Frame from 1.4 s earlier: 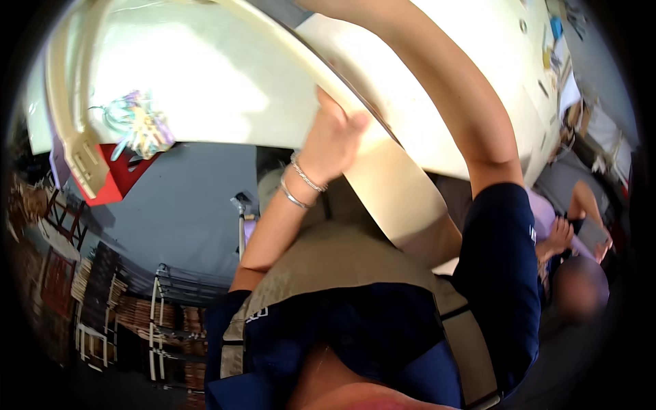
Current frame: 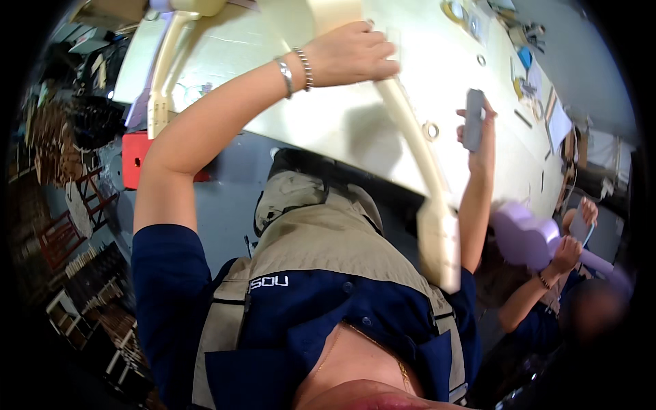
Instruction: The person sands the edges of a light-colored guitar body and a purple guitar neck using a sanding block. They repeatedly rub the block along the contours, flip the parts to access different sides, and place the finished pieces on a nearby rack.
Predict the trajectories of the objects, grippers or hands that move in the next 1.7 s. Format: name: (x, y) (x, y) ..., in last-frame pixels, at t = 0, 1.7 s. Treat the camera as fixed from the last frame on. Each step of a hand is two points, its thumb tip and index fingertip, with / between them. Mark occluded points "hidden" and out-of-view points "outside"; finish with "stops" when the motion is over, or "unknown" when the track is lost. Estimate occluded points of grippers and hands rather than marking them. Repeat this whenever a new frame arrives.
cream ukulele: (364, 46) (321, 68)
gray sanding block: (474, 120) (367, 124)
left hand: (376, 65)/(385, 62) (314, 6)/(310, 3)
right hand: (490, 112)/(476, 95) (360, 127)/(375, 107)

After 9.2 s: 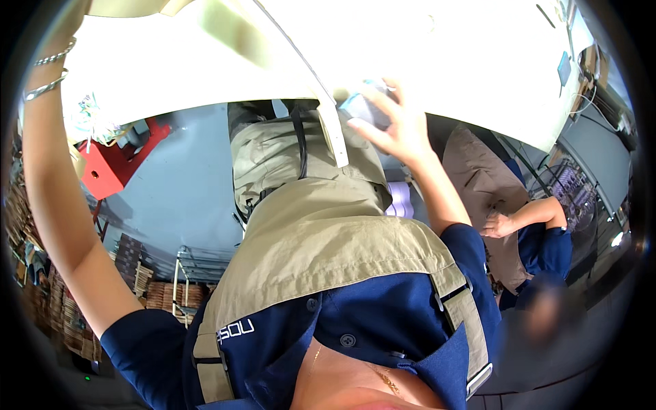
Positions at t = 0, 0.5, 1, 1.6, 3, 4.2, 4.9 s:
cream ukulele: hidden outside (230, 4) (405, 337) (442, 301) hidden hidden
gray sanding block: (367, 105) (428, 3) stops
purple ukulele: hidden hidden hidden hidden hidden (272, 234) (260, 223)
right hand: (356, 121)/(361, 86) (288, 75)/(246, 83) (371, 90)/(351, 67) (396, 368)/(410, 358) (454, 341)/(447, 344) (296, 196)/(289, 194) (268, 246)/(265, 241)

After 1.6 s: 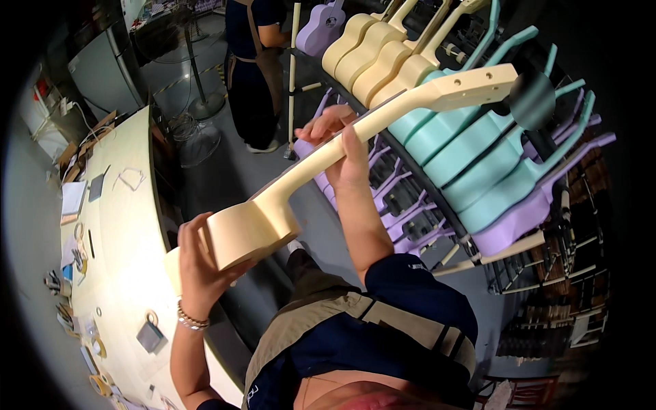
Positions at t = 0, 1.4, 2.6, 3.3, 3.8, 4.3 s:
cream ukulele: (266, 213) (347, 29) hidden hidden hidden hidden
purple ukulele: hidden hidden (402, 253) (403, 262) (403, 263) (389, 273)
left hand: (248, 263)/(212, 218) (179, 225)/(157, 237) (267, 291)/(269, 294) (278, 337)/(278, 336) (283, 381)/(281, 381) (291, 359)/(288, 360)
right hand: (348, 130)/(325, 115) outside (351, 255)/(355, 260) (430, 235)/(428, 238) (427, 242)/(430, 244) (410, 249)/(412, 251)

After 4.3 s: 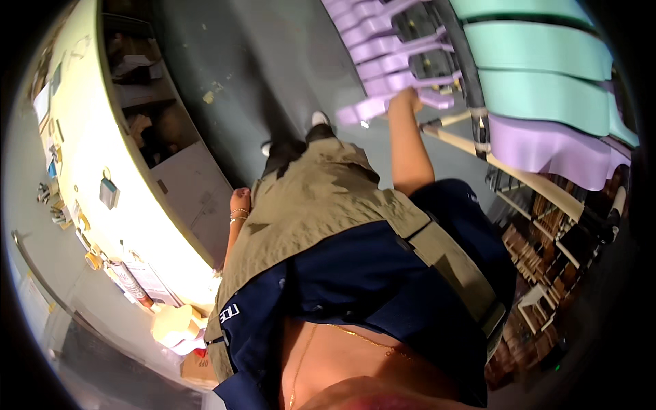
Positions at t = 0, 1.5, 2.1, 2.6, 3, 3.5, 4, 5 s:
purple ukulele: (374, 107) (133, 236) (143, 263) (145, 259) (156, 251) (156, 265) (169, 265) (177, 259)
left hand: (247, 188)/(245, 189) (159, 303)/(156, 296) (200, 305)/(199, 294) (177, 313)/(173, 304) (149, 301)/(158, 310) (189, 321)/(195, 319) (253, 270)/(243, 261) (260, 257)/(250, 249)
right hand: (410, 87)/(414, 91) (123, 128)/(141, 144) (109, 169)/(134, 184) (115, 155)/(142, 169) (153, 150)/(149, 152) (159, 166)/(149, 168) (148, 230)/(121, 252) (124, 234)/(132, 244)

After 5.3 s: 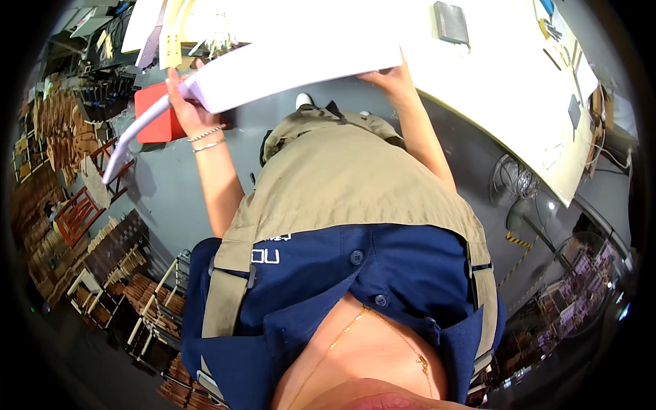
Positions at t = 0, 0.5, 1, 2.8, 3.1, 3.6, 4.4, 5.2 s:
purple ukulele: (266, 72) (274, 42) (308, 19) (305, 59) (348, 65) (359, 45) (175, 85) (357, 14)
left hand: (168, 80)/(175, 68) (184, 33)/(166, 24) outside (224, 51)/(253, 26) (238, 32)/outside (217, 32)/outside (153, 30)/(140, 26) unknown
right hand: (352, 79)/(378, 21) (381, 60)/(412, 15) (374, 56)/(417, 11) (402, 109)/(411, 84) (417, 108)/(421, 85) (431, 91)/(414, 74) (406, 65)/(360, 69) outside

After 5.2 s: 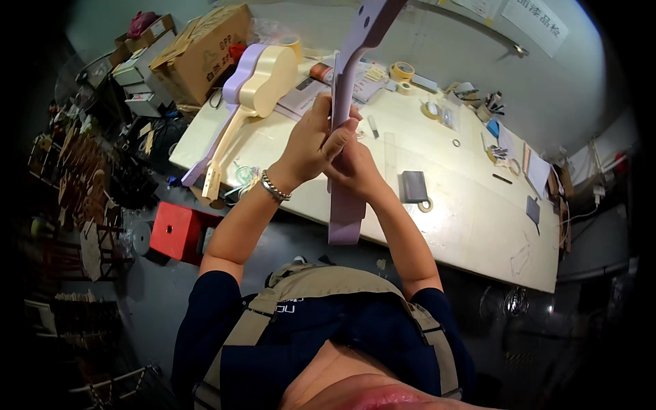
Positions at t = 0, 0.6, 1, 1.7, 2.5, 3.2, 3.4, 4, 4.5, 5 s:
purple ukulele: (345, 195) (327, 187) (307, 192) (320, 185) (322, 173) (358, 160) (358, 166) (350, 166) (364, 228) (348, 222)
thin strip of masking tape: hidden hidden hidden hidden (311, 117) (233, 200) (159, 174) (177, 236) hidden hidden
left hand: (352, 127)/(347, 105) (366, 140)/(340, 103) (339, 130)/(302, 89) (318, 79)/(308, 71) (310, 131)/(295, 127) (198, 202)/(202, 202) (115, 196)/(120, 198) (218, 250)/(216, 249) (257, 183)/(246, 177) (334, 167)/(338, 173)
right hand: (320, 172)/(325, 141) (328, 178)/(306, 164) (306, 179)/(283, 168) (296, 130)/(311, 111) (333, 114)/(324, 93) (372, 92)/(364, 82) (380, 106)/(367, 93) (359, 116)/(400, 94) (344, 175)/(349, 162) (345, 158)/(343, 160)

